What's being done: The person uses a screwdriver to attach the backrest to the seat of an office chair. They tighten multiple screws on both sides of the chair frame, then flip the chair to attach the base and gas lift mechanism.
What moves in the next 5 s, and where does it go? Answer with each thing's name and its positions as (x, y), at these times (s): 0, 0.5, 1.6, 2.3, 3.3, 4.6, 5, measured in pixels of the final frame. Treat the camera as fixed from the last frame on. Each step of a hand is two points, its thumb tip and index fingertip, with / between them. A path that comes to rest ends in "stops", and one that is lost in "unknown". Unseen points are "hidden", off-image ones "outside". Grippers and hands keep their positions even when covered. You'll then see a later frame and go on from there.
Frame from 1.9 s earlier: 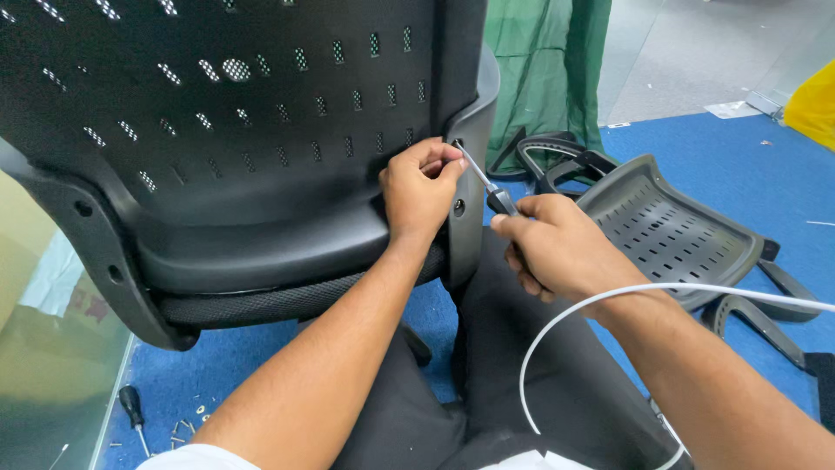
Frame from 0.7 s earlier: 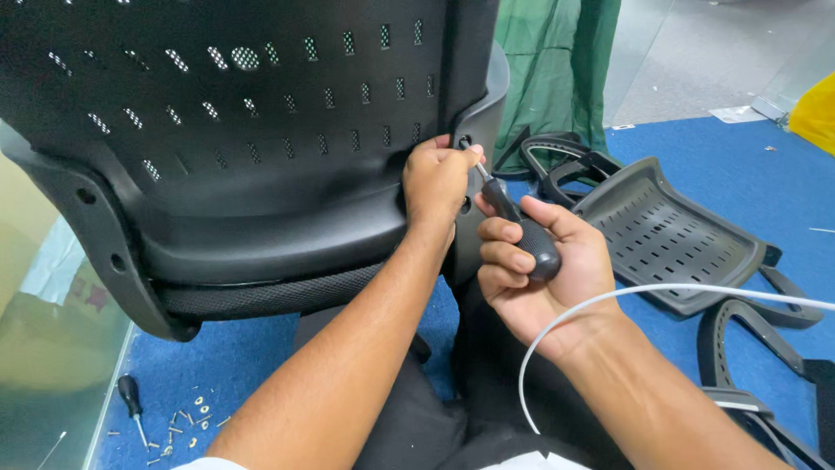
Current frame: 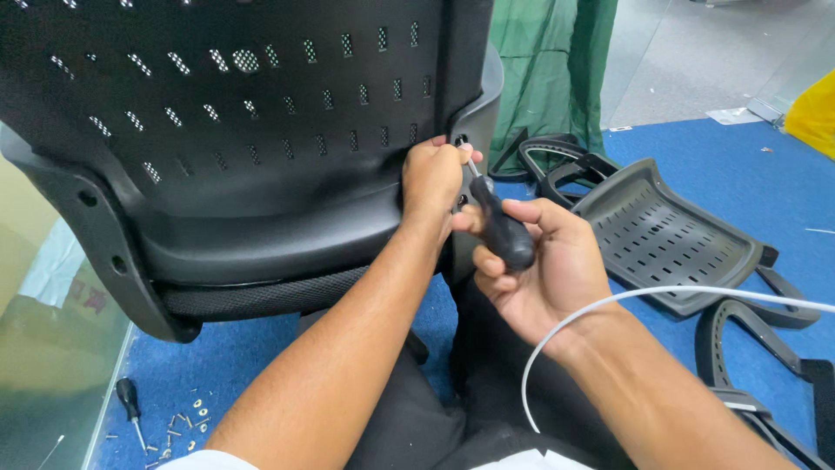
right hand: (517, 204)/(477, 213) (483, 233)/(487, 239) (511, 200)/(478, 214) (498, 215)/(479, 223) (473, 217)/(470, 246) (492, 200)/(482, 240) (521, 193)/(481, 209)

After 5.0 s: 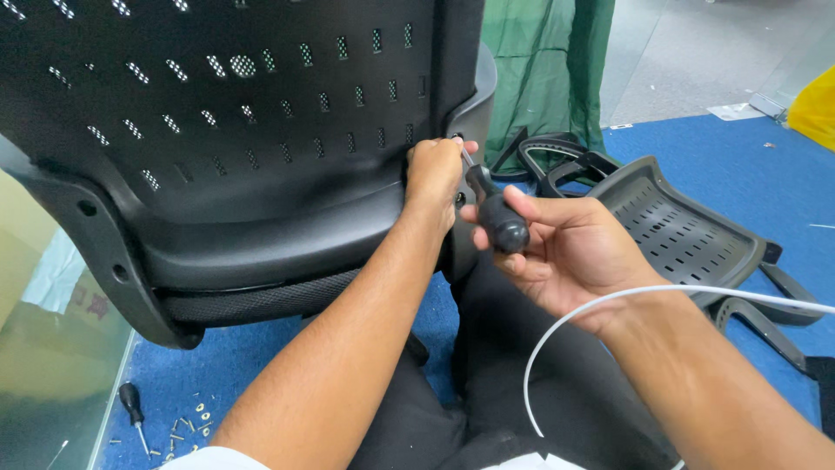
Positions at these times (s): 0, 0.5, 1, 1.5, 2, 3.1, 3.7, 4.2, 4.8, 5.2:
right hand: (518, 194)/(480, 209) (521, 184)/(480, 215) (488, 227)/(477, 245) (511, 216)/(463, 220) (515, 198)/(498, 216) (541, 187)/(486, 201) (491, 215)/(491, 219) (539, 174)/(468, 198) (514, 169)/(479, 211) (528, 194)/(493, 203)

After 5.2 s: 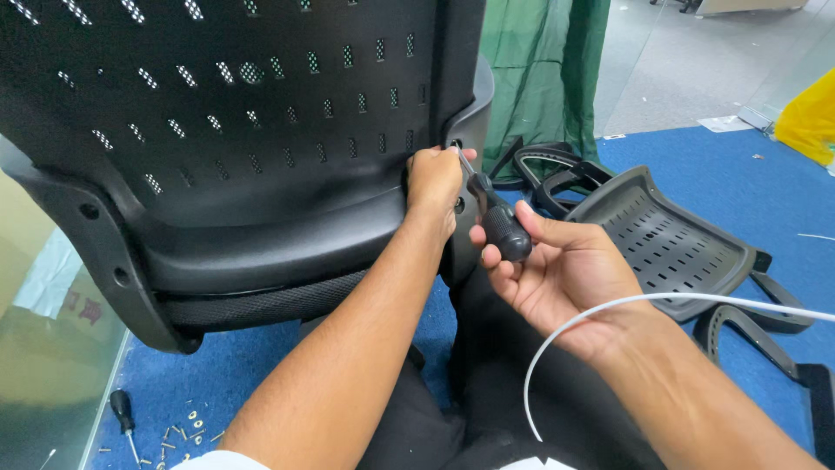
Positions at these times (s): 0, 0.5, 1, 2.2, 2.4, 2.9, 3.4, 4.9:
large black-handled screwdriver: (485, 200) (488, 204) (483, 203) (493, 200) (477, 204) (488, 208) (490, 204) (495, 132)
left hand: (452, 149)/(471, 160) (456, 148)/(471, 161) (452, 147)/(470, 155) (454, 151)/(471, 161) (451, 148)/(471, 158) (455, 152)/(473, 160) (453, 150)/(474, 155) (446, 154)/(441, 126)
right hand: (524, 203)/(490, 212) (506, 196)/(501, 223) (515, 201)/(486, 225) (492, 234)/(510, 228) (512, 209)/(472, 229) (501, 218)/(506, 250) (506, 226)/(514, 257) (475, 181)/(485, 167)

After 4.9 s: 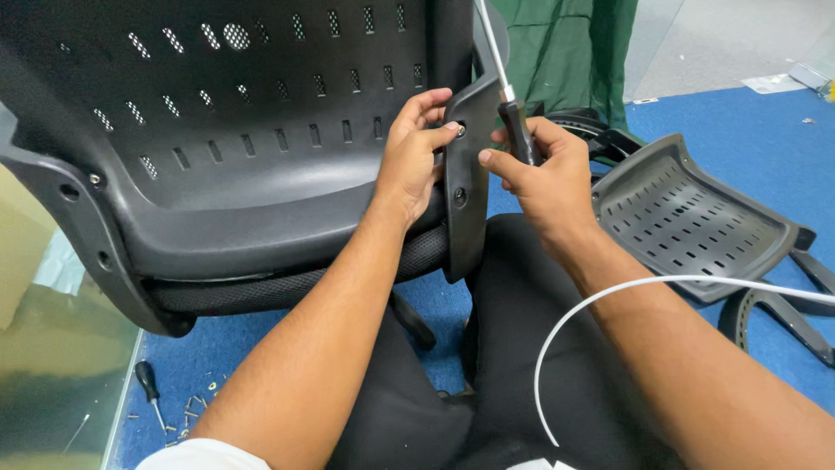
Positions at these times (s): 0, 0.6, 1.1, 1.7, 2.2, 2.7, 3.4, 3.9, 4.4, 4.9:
large black-handled screwdriver: (509, 104) (469, 104) (510, 180) (462, 175) (450, 175) (454, 178) (378, 191) (189, 299) (213, 290) (247, 300)
black office chair: (250, 154) (247, 153) (251, 159) (253, 157) (255, 156) (266, 155) (294, 155) stops
metal screw with washer: (459, 129) (452, 147) (493, 221) hidden hidden hidden hidden hidden outside outside
metal screw with washer: (461, 196) (461, 196) (461, 196) (452, 207) (448, 203) hidden hidden hidden outside outside
left hand: (453, 128)/(450, 96) (439, 151)/(438, 121) (434, 197)/(425, 166) (442, 195)/(434, 156) (445, 196)/(432, 151) (452, 190)/(448, 155) (384, 211)/(406, 206) (224, 295)/(237, 287) outside outside
right hand: (484, 161)/(497, 144) (454, 154)/(464, 146) (486, 229)/(484, 211) (464, 211)/(472, 189) (464, 209)/(469, 190) (472, 212)/(474, 193) (404, 229)/(400, 207) (231, 309)/(215, 282) (240, 296)/(236, 272) (265, 300)/(260, 286)

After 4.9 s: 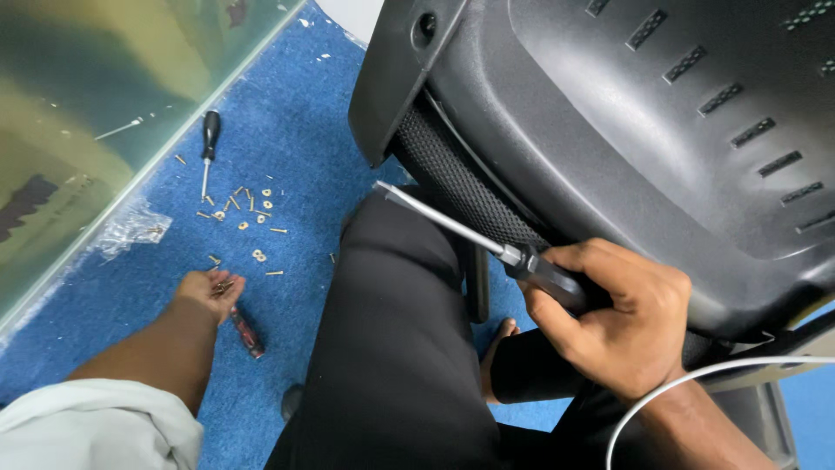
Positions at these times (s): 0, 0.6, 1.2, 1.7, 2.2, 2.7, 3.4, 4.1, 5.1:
large black-handled screwdriver: (511, 257) (539, 279) (700, 290) (676, 341) (682, 341) (655, 348) (638, 353) (699, 413) (787, 440)
black office chair: (652, 117) (652, 117) (764, 130) (768, 113) (793, 95) (788, 87) (784, 93) (774, 86) (776, 80)
left hand: (212, 272)/(222, 271) (253, 135)/(258, 128) outside (649, 11)/(624, 16) (640, 117)/(610, 78) (625, 129)/(609, 79) (683, 117)/(629, 69) (668, 117)/(622, 73) (654, 128)/(618, 67)
right hand: (539, 282)/(546, 261) (567, 290)/(573, 273) (700, 332)/(707, 310) (656, 388)/(651, 377) (656, 395)/(650, 387) (639, 405)/(628, 401) (626, 406)/(616, 402) (725, 458)/(665, 464) outside/(752, 461)

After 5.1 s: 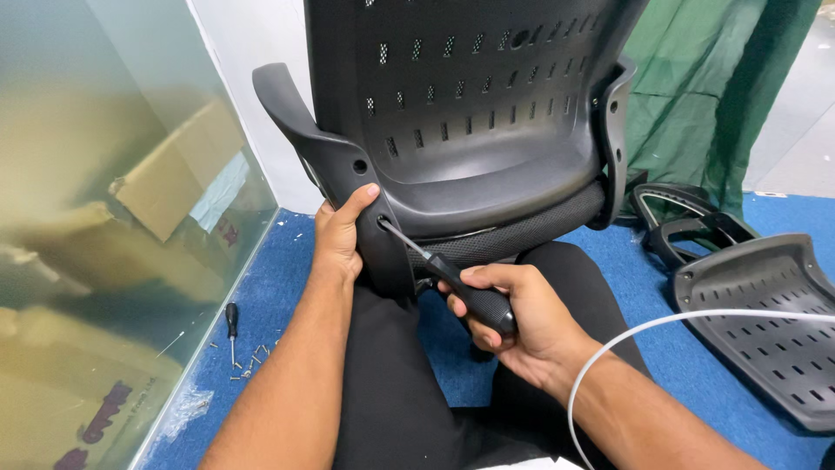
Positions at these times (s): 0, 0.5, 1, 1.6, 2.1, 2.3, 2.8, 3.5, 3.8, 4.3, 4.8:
large black-handled screwdriver: (444, 270) (438, 276) (440, 273) (436, 287) (443, 269) stops
right hand: (472, 273)/(450, 289) (453, 275)/(437, 302) (479, 281)/(430, 287) (446, 323)/(429, 301) (477, 265)/(433, 284) (477, 272)/(433, 288) (475, 282)/(433, 295) (475, 282)/(435, 294) (473, 280)/(434, 293) (451, 305)/(442, 298) (471, 272)/(440, 290)

